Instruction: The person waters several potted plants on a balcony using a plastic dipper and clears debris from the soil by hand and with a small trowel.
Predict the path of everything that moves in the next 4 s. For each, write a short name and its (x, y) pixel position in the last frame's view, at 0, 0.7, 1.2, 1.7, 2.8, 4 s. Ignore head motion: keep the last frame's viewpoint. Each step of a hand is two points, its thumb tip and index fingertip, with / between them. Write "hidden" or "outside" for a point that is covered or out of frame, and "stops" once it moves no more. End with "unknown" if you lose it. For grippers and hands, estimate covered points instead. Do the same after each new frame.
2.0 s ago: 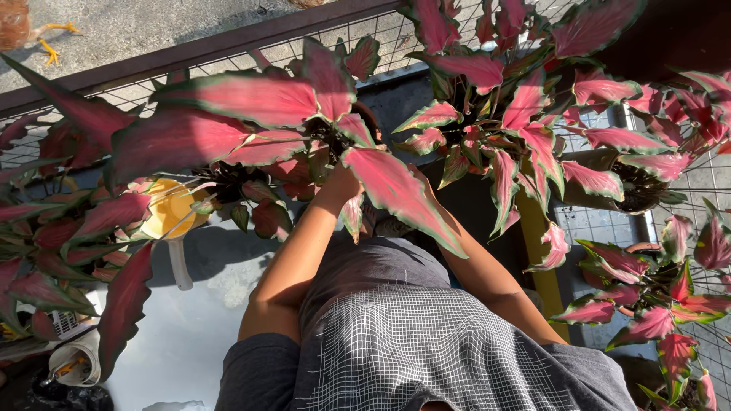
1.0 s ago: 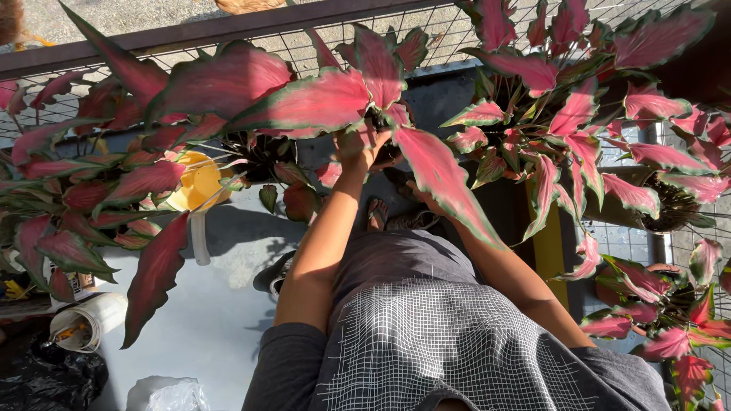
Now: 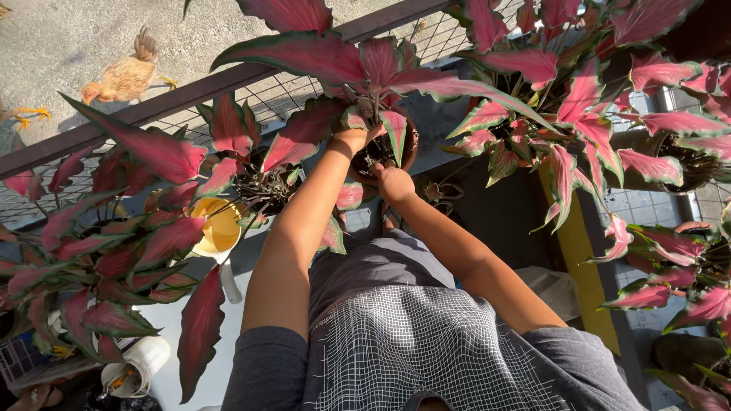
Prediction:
left hand: (386, 131)/(372, 108) (387, 134)/(376, 109) (387, 134)/(374, 106) (389, 131)/(382, 102) (382, 127)/(385, 96) (378, 129)/(371, 112)
right hand: (379, 179)/(375, 171) (351, 170)/(354, 165) (364, 158)/(366, 157) (362, 176)/(364, 168) (344, 161)/(356, 150) (361, 148)/(363, 147)

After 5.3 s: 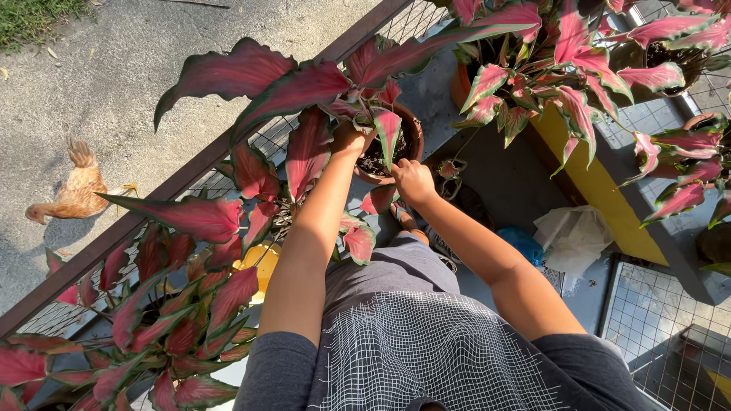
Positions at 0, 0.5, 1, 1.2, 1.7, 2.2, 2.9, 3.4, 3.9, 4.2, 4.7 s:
left hand: (379, 126)/(361, 116) (369, 123)/(370, 140) (375, 130)/(375, 135) (393, 133)/(389, 135) (391, 180)/(382, 172) (435, 180)/(414, 172) (420, 151)/(413, 152) (414, 147)/(409, 155) (408, 150)/(410, 159) (403, 155)/(404, 161) (408, 156)/(406, 158)
right hand: (397, 177)/(395, 171) (404, 171)/(402, 161) (413, 168)/(413, 164) (417, 170)/(417, 163) (438, 168)/(436, 159) (446, 166)/(440, 155) (457, 164)/(449, 150) (462, 158)/(455, 143) (464, 164)/(455, 149) (464, 163)/(455, 148) (456, 161)/(447, 147)

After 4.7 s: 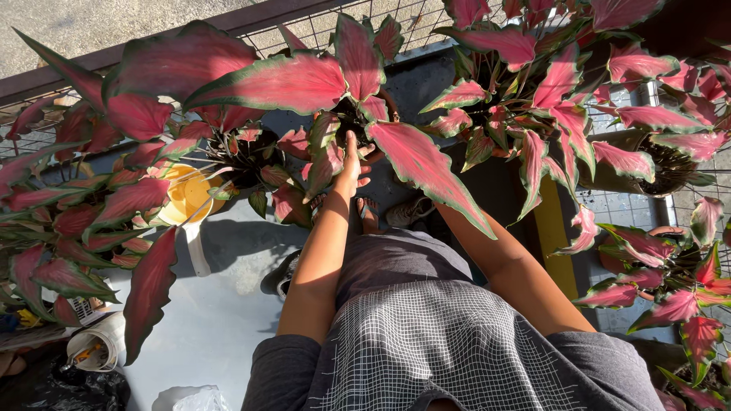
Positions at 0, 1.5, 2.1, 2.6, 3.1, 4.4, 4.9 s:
small black pot with pink caladium: (248, 156) (248, 156) (248, 156) (248, 156) (248, 156) (248, 156) (224, 145)
small hand trowel: hidden hidden (407, 164) (401, 160) (413, 154) (337, 220) (338, 211)
left hand: (350, 134)/(356, 140) (383, 148)/(371, 145) (366, 141)/(358, 137) (362, 158)/(358, 149) (371, 197)/(371, 181) (295, 201)/(281, 187) (304, 156)/(303, 149)
right hand: (394, 160)/(392, 143) (415, 166)/(420, 156) (414, 170)/(425, 171) (410, 172)/(421, 171) (417, 164)/(425, 168) (344, 236)/(344, 236) (339, 227)/(340, 230)

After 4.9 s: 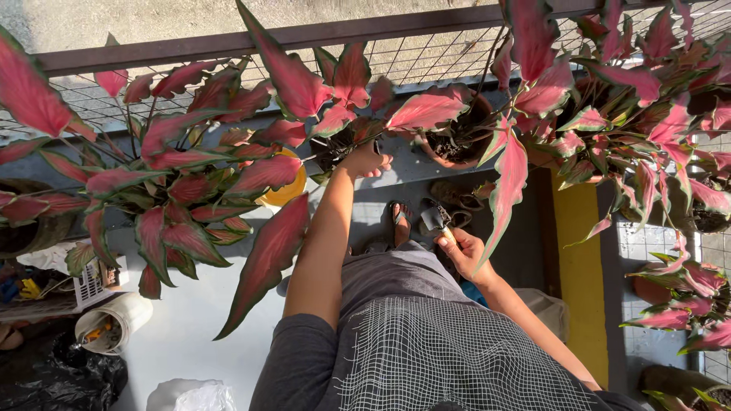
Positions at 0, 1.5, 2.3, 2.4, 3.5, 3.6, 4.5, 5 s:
small hand trowel: (440, 223) hidden (382, 144) (381, 143) (370, 135) stops
left hand: (391, 162)/(385, 154) (351, 139)/(354, 142) (352, 144)/(351, 134) (351, 143)/(349, 128) (354, 143)/(356, 142) (353, 143)/(356, 144) (356, 139)/(354, 124) (363, 140)/(365, 138)
right hand: (441, 238)/(437, 240) (384, 166)/(385, 152) (381, 145)/(384, 138) (380, 146)/(381, 139) (375, 157)/(382, 155) (384, 153)/(385, 152) (381, 159)/(383, 162) (369, 168)/(380, 170)

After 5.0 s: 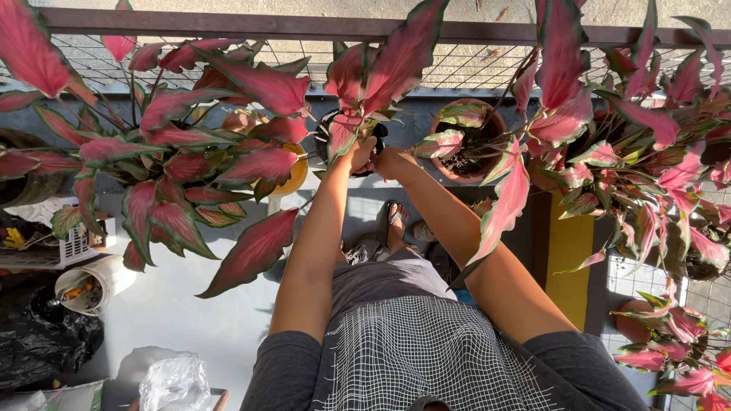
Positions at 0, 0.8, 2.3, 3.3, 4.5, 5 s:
left hand: (374, 140)/(377, 137) (352, 182)/(297, 160) (376, 144)/(361, 117) (402, 125)/(359, 107) (405, 132)/(363, 110) (406, 137)/(371, 118)
right hand: (376, 168)/(386, 171) (368, 178)/(372, 158) (363, 161)/(371, 154) (342, 163)/(350, 167) (348, 169)/(354, 166) (345, 165)/(348, 161)

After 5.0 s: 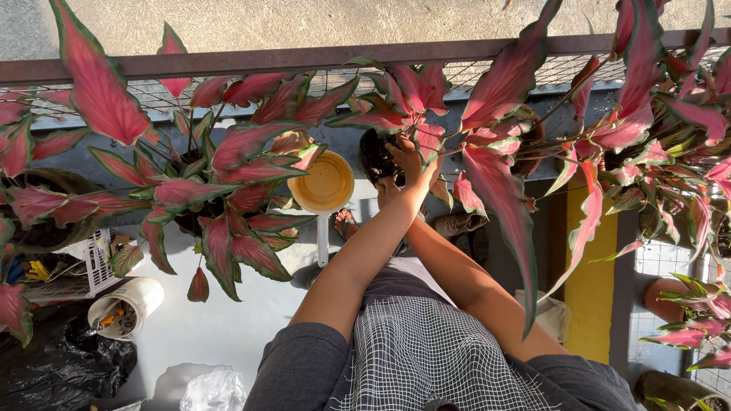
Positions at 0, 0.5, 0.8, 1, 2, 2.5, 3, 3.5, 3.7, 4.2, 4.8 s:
small black pot with pink caladium: (389, 156) (387, 155) (390, 156) (392, 157) (368, 156) (364, 162) (368, 163) (374, 169) (366, 175) (386, 190) (355, 171)
small hand trowel: hidden hidden hidden hidden hidden (419, 192) (439, 186) (445, 193) (448, 195) (455, 202) (456, 204)
left hand: (439, 150)/(402, 133) (439, 151)/(407, 135) (441, 152)/(411, 136) (440, 149)/(414, 134) (387, 209)/(376, 199) (404, 155)/(398, 159) (413, 189)/(408, 188) (378, 196)/(378, 198) (352, 191)/(355, 192) (335, 282)/(341, 274) (391, 240)/(389, 242)
right hand: (377, 182)/(379, 178) (373, 171)/(378, 169) (374, 166)/(379, 169) (384, 171)/(383, 182) (425, 209)/(428, 198) (433, 207)/(434, 197) (451, 199)/(452, 186) (458, 209)/(462, 204) (457, 211)/(465, 207) (463, 211)/(464, 203) (465, 215)/(466, 205)

